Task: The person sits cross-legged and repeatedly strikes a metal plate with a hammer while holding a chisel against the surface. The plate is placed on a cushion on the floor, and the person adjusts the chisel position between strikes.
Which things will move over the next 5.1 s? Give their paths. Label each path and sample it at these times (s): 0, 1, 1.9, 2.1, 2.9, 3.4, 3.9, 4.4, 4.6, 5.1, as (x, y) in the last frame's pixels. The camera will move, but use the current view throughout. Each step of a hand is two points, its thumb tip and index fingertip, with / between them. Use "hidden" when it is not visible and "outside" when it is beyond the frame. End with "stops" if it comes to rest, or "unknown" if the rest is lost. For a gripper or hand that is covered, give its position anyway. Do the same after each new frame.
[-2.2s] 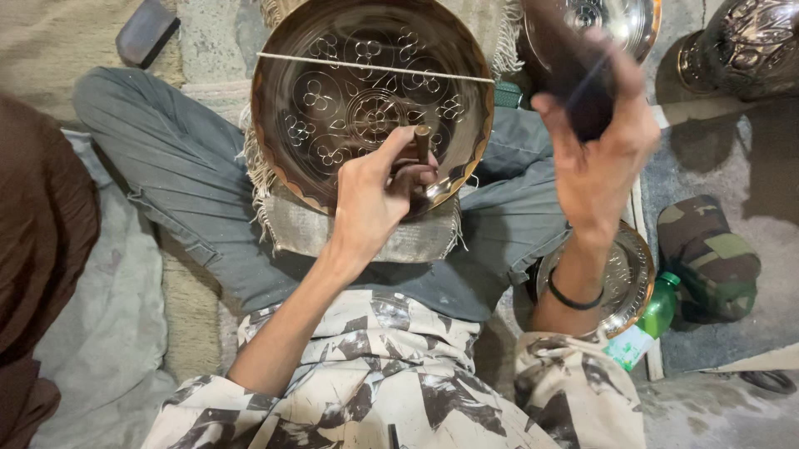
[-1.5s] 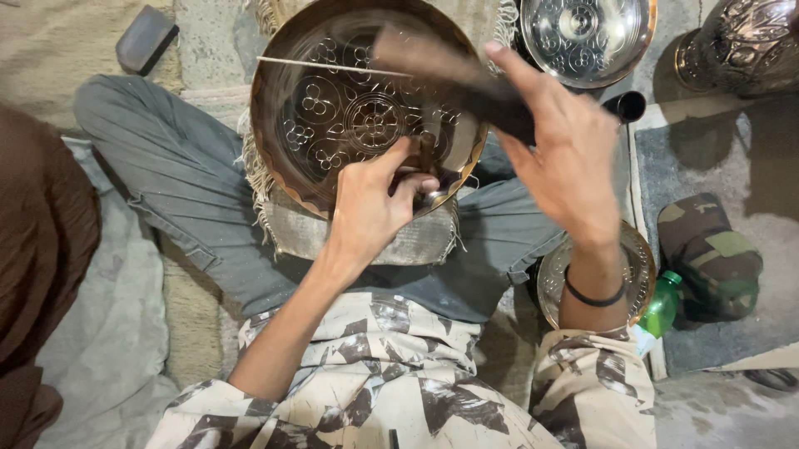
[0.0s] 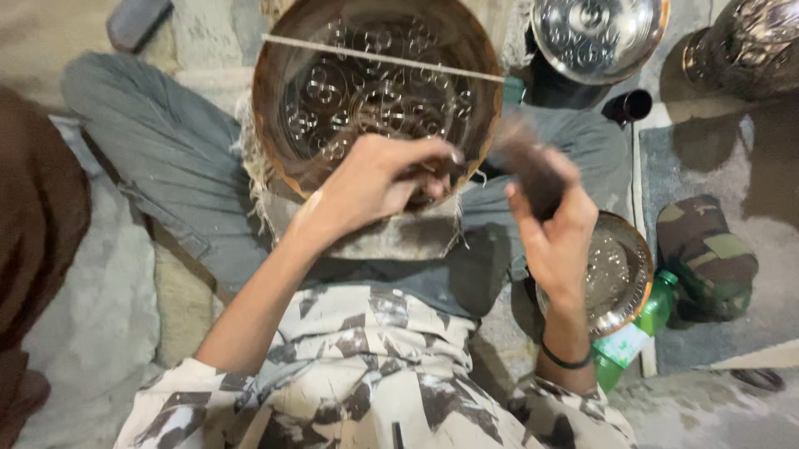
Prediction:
dark wooden mallet stick: (527, 165) (458, 110) (508, 141) (521, 161) (592, 140) (666, 76) (493, 54) (518, 59) (532, 69) (596, 141)
small metal chisel: (443, 166) (413, 151) (455, 173) (465, 177) (460, 170) (441, 156) (421, 153) (426, 159) (441, 163) (457, 178)
left hand: (431, 176)/(458, 155) (413, 168)/(415, 147) (424, 190)/(455, 162) (434, 197)/(461, 174) (435, 190)/(461, 162) (429, 175)/(440, 147) (411, 178)/(416, 146) (419, 177)/(421, 150) (433, 186)/(444, 152) (427, 193)/(456, 165)
right hand: (514, 189)/(543, 156) (539, 145)/(487, 79) (528, 177)/(554, 121) (539, 193)/(562, 139) (544, 168)/(631, 127) (552, 124)/(675, 62) (506, 118)/(492, 25) (499, 123)/(516, 26) (525, 126)/(589, 38) (529, 173)/(582, 107)

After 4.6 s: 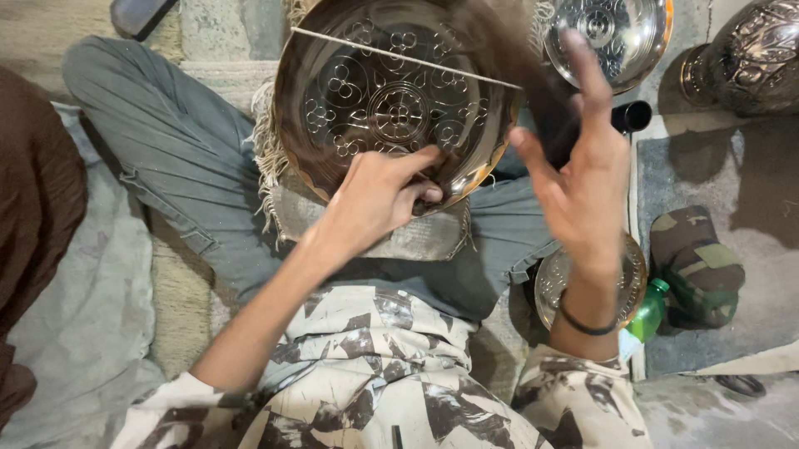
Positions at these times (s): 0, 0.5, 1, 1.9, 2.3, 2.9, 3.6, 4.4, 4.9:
dark wooden mallet stick: (531, 77) (590, 150) (524, 196) (477, 121) (435, 130) (448, 127) (542, 168) (542, 178) (513, 113)
small metal chisel: (437, 166) (453, 182) (432, 168) (426, 165) (409, 160) (411, 159) (452, 194) (442, 178) (415, 163)
left hand: (428, 188)/(440, 156) (422, 196)/(452, 169) (418, 185)/(444, 165) (407, 183)/(440, 154) (396, 181)/(406, 153) (395, 180)/(409, 157) (419, 206)/(450, 186) (407, 188)/(446, 167) (409, 183)/(414, 156)
right hand: (522, 133)/(588, 49) (524, 179)/(578, 117) (507, 219)/(543, 185) (496, 166)/(522, 117) (493, 173)/(454, 103) (516, 173)/(479, 99) (509, 218)/(577, 166) (506, 193)/(560, 157) (492, 167)/(484, 100)

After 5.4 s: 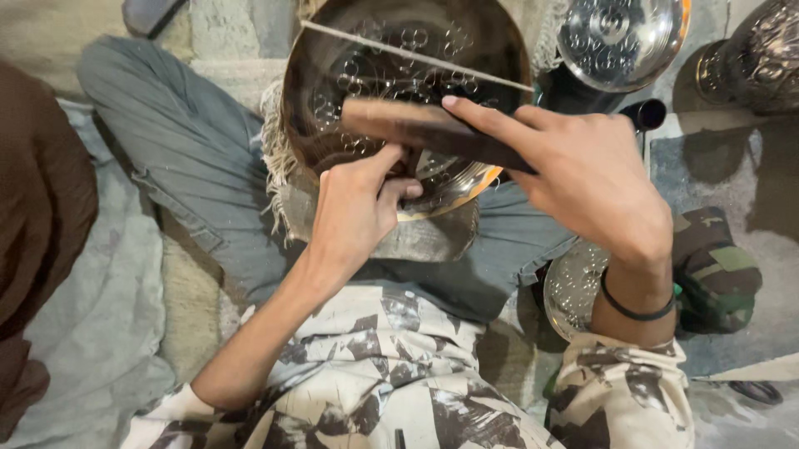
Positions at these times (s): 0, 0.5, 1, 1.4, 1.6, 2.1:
dark wooden mallet stick: (439, 132) (485, 158) (587, 150) (570, 131) (491, 156) (555, 67)
small metal chisel: (412, 161) (432, 170) (450, 191) (439, 172) (436, 176) (417, 159)
left hand: (401, 180)/(409, 155) (418, 188)/(445, 159) (421, 208)/(445, 188) (416, 194)/(433, 166) (397, 186)/(433, 168) (403, 181)/(417, 157)
right hand: (513, 172)/(468, 112) (510, 207)/(516, 141) (527, 207)/(600, 158) (519, 193)/(587, 142) (485, 199)/(511, 149) (508, 130)/(590, 57)

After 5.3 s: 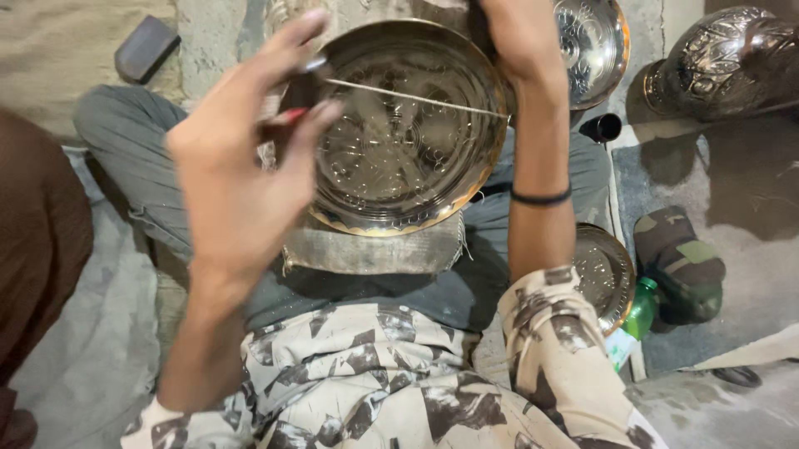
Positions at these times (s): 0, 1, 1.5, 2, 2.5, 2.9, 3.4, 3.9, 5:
engraved metal plate with copper rim: (397, 127) (382, 123) (376, 120) stops
dark wooden mallet stick: (479, 22) (587, 98) (542, 155) (434, 161) (525, 164) (509, 194) (512, 188) (454, 163) (416, 164)
small metal chisel: (308, 81) (192, 122) (403, 180) (395, 185) (425, 201) (425, 195) (433, 199) (411, 188) (367, 204)
left hand: (325, 108)/(309, 53) (249, 130)/(230, 107) (397, 206)/(405, 172) (385, 202)/(397, 172) (393, 210)/(427, 191) (396, 212)/(430, 192) (393, 215)/(437, 186) (389, 210)/(423, 177) (388, 208)/(372, 194)
right hand: outside (504, 158)/(554, 127) (489, 194)/(514, 166) (473, 177)/(478, 126) (492, 210)/(516, 153) (483, 229)/(526, 183) (495, 199)/(539, 160) (497, 183)/(505, 132) (496, 162)/(419, 104)

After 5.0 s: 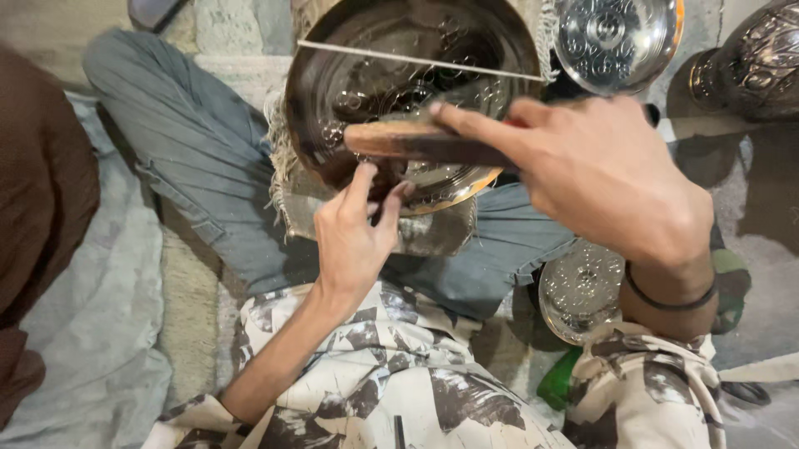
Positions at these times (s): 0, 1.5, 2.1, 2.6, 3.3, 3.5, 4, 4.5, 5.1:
dark wooden mallet stick: (434, 145) (500, 129) (486, 169) (510, 176) (558, 191) (550, 197) (564, 163) (581, 166) (472, 148)
small metal chisel: (381, 182) (437, 168) (439, 174) (448, 179) (450, 198) (448, 201) (434, 177) (441, 186) (431, 167)
left hand: (402, 188)/(386, 173) (414, 187)/(435, 159) (412, 191)/(441, 167) (404, 197)/(453, 171) (398, 206)/(457, 186) (398, 210)/(451, 193) (408, 193)/(442, 167) (393, 198)/(445, 170) (398, 184)/(440, 152)
right hand: (518, 150)/(444, 82) (506, 169)/(549, 101) (500, 205)/(522, 145) (504, 206)/(554, 158) (494, 216)/(535, 177) (487, 223)/(523, 184) (507, 201)/(533, 186) (522, 200)/(577, 176) (511, 182)/(526, 126)

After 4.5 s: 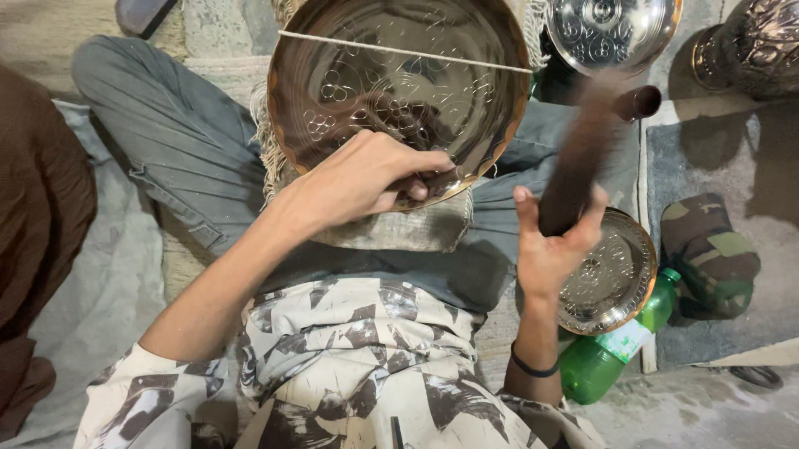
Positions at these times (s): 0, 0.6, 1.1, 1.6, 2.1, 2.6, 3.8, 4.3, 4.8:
dark wooden mallet stick: (583, 152) (472, 139) (431, 108) (431, 65) (493, 77) (534, 177) (489, 140) (447, 117) (421, 114)
small metal chisel: (442, 178) (432, 159) (400, 148) (391, 147) (430, 146) (454, 174) (427, 159) (401, 147) (374, 174)
left hand: (394, 192)/(446, 162) (399, 178)/(440, 144) (378, 174)/(395, 133) (376, 177)/(389, 152) (401, 170)/(427, 139) (409, 186)/(453, 162) (396, 175)/(435, 147) (381, 169)/(400, 138) (389, 176)/(376, 156)
right hand: (524, 189)/(579, 163) (512, 171)/(526, 114) (494, 143)/(469, 65) (504, 138)/(447, 77) (510, 162)/(507, 93) (504, 212)/(540, 164) (503, 180)/(541, 122) (495, 150)/(481, 76) (500, 132)/(451, 64)

